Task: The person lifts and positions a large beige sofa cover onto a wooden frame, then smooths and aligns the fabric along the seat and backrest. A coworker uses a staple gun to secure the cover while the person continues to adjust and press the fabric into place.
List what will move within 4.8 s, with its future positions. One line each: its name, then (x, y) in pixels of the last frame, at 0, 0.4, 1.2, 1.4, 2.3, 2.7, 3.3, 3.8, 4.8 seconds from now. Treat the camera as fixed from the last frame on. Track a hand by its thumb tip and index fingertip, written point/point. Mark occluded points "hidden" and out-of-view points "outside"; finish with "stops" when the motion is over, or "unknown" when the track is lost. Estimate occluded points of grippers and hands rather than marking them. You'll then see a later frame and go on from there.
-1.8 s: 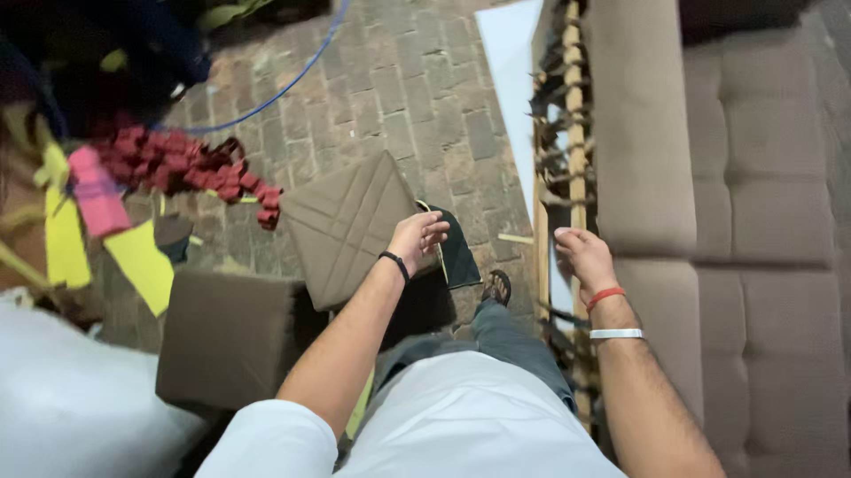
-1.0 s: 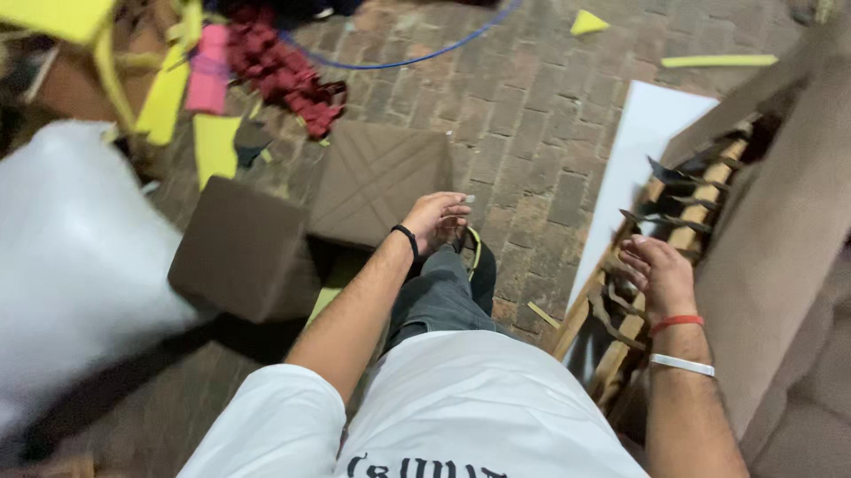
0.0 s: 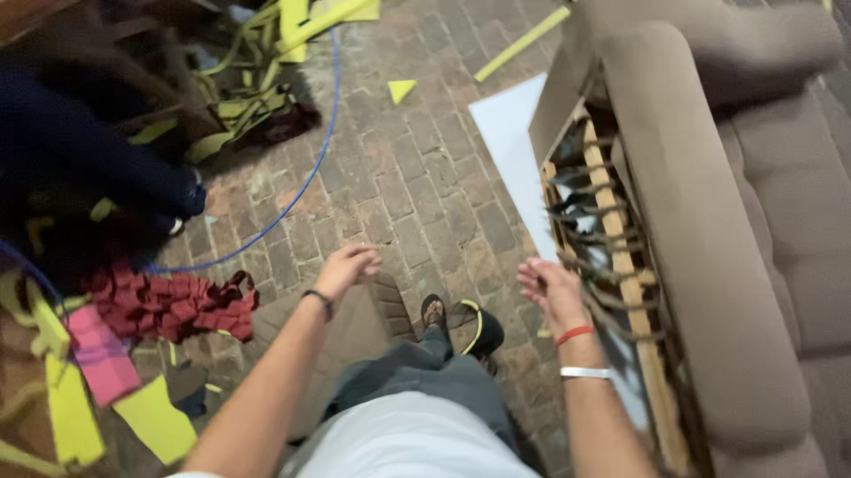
beige upholstered sofa with one armrest: (745, 345) (745, 345) outside outside outside outside outside outside outside
left hand: (372, 252)/(378, 248) (419, 232)/(420, 237) (752, 396)/(751, 360) (764, 398)/(756, 360) (762, 382)/(758, 350) (763, 371)/(766, 348) (751, 363)/(756, 348) (748, 358)/(753, 342) (783, 450)/(774, 409)
right hand: (535, 259)/(527, 258) (677, 333)/(665, 324) outside outside outside outside outside outside outside

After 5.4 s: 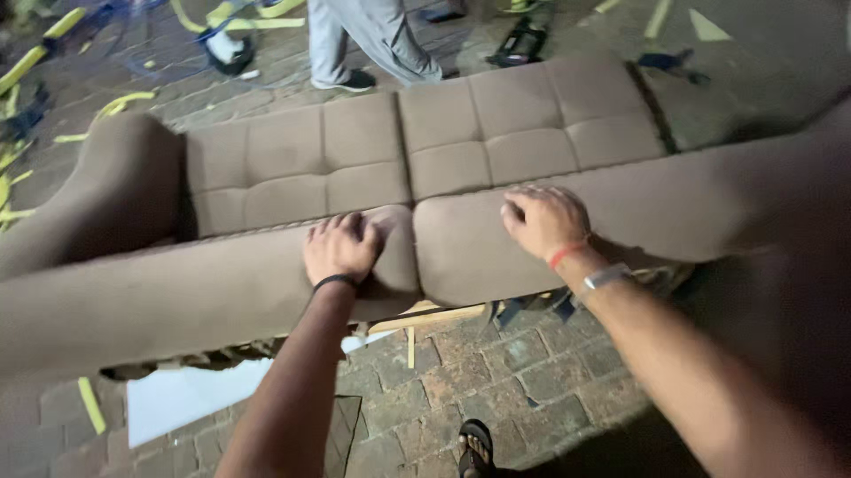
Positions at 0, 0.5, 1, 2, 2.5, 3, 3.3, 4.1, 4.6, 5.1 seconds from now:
beige upholstered sofa with one armrest: (392, 219) (448, 229) (473, 204) (475, 209) (462, 201) (470, 204) (471, 201) (464, 178) (455, 159) (422, 101)
left hand: (372, 224)/(357, 215) (403, 234)/(378, 226) (534, 205)/(504, 192) (526, 209)/(495, 197) (534, 194)/(502, 194) (541, 198)/(511, 203) (529, 202)/(508, 194) (526, 220)/(506, 208) (520, 221)/(490, 210) (520, 129)/(488, 112)
right hand: (512, 205)/(518, 194) (581, 219)/(594, 191) (600, 208)/(593, 187) unknown

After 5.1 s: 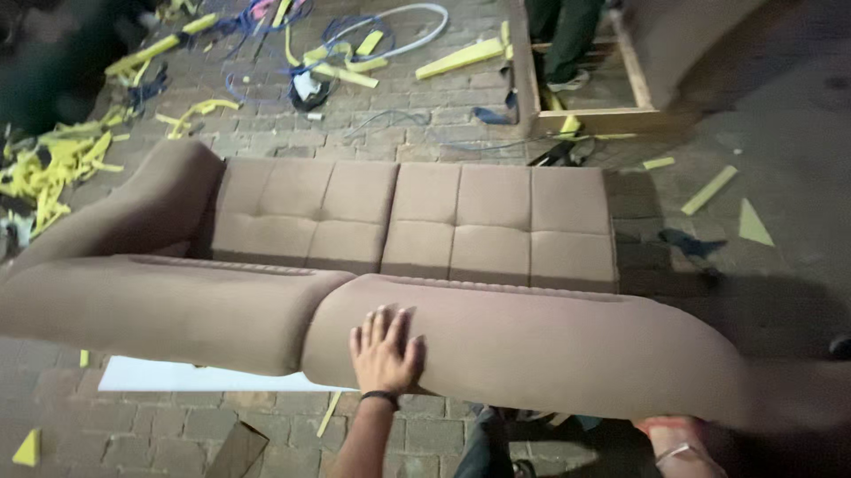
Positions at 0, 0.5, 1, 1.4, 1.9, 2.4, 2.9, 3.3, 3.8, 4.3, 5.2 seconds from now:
beige upholstered sofa with one armrest: (359, 272) (381, 263) (387, 275) (386, 284) (380, 318) (382, 372) (408, 378) (424, 370) (456, 383) (430, 391) (392, 350)
left hand: (414, 342)/(398, 313) (451, 322)/(440, 305) (484, 300)/(474, 296) (486, 300)/(475, 291) (485, 348)/(472, 332) (467, 456)/(462, 434) (467, 474)/(463, 447) (471, 474)/(464, 435) outside outside/(517, 477) outside
right hand: (684, 367)/(658, 361) (648, 342)/(671, 338) (551, 303)/(568, 304) (539, 300)/(555, 295) (547, 350)/(566, 338) (567, 459)/(574, 455) outside/(572, 470) outside/(569, 459) outside outside outside

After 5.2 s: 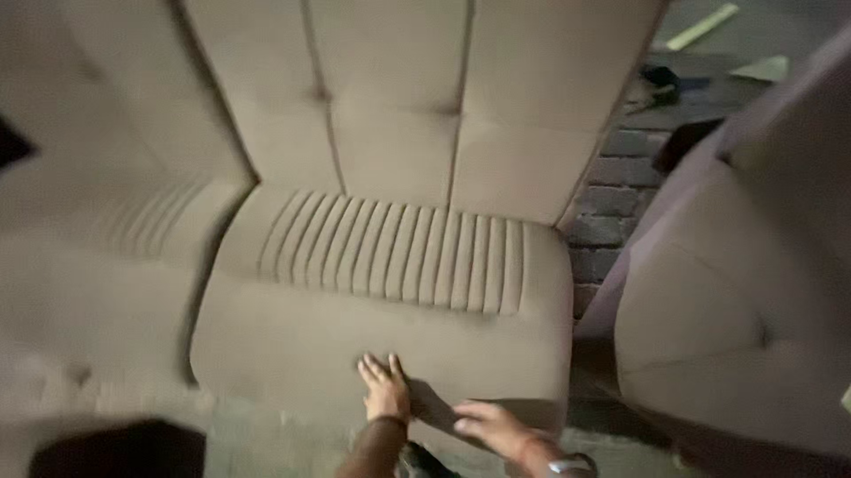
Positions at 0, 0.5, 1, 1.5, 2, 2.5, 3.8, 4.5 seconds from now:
beige upholstered sofa with one armrest: (259, 186) (271, 140) (272, 82) outside (249, 71) stops
quilted beige corner sofa section: (751, 279) (751, 279) (751, 279) (751, 279) (751, 279) outside outside outside
left hand: (400, 406)/(393, 351) (441, 411)/(435, 378) (573, 339)/(573, 334) (669, 160)/(640, 183) outside outside outside unknown
right hand: (457, 430)/(454, 410) (589, 90)/outside outside outside outside unknown

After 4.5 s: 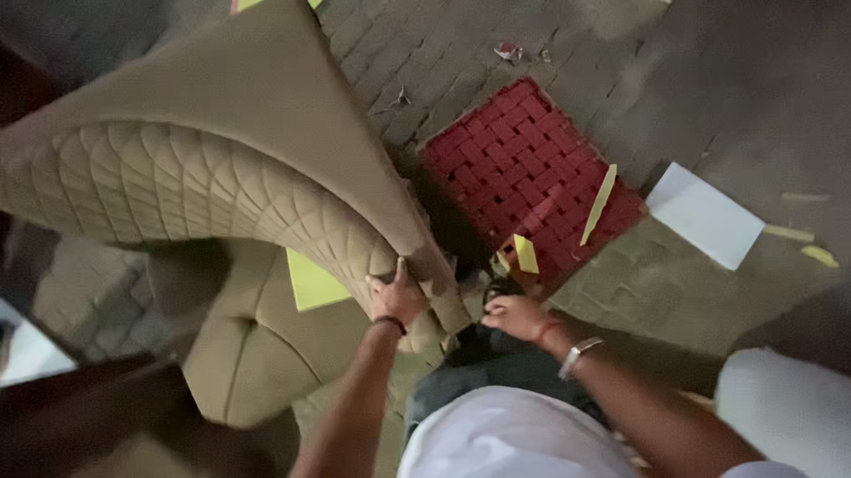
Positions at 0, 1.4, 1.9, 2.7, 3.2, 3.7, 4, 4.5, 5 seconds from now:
quilted beige corner sofa section: (246, 193) (267, 192) (271, 175) (281, 145) stops
left hand: (431, 301)/(399, 257) (422, 324)/(406, 323) (456, 361)/(447, 364) (395, 377)/(383, 378) outside outside outside outside outside
right hand: (484, 320)/(489, 308) (383, 272)/(389, 284) (413, 195)/(436, 189) (404, 206)/(400, 191) (337, 342)/(333, 329) (291, 382)/(294, 369) (201, 389)/(207, 379) (159, 443)/(166, 430) (73, 452)/(78, 430)

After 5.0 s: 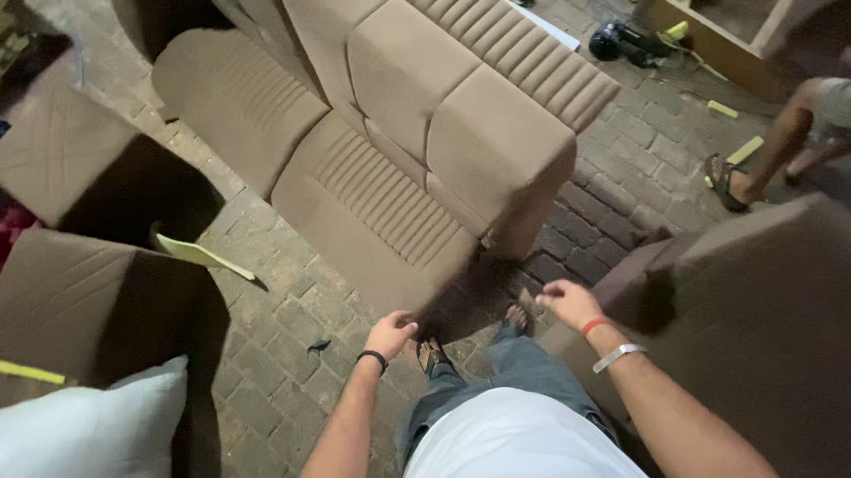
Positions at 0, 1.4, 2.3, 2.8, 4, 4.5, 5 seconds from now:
left hand: (419, 323)/(414, 311) (538, 354)/(529, 357) (463, 386)/(459, 390) (467, 268)/(465, 265) (465, 255)/(465, 257) (477, 250)/(475, 243) (485, 264)/(490, 250)
right hand: (539, 297)/(547, 285) (495, 141)/(496, 109) (525, 134)/(522, 122) (537, 183)/(547, 189) (500, 246)/(505, 244) (484, 247)/(485, 242) (512, 244)/(515, 241)

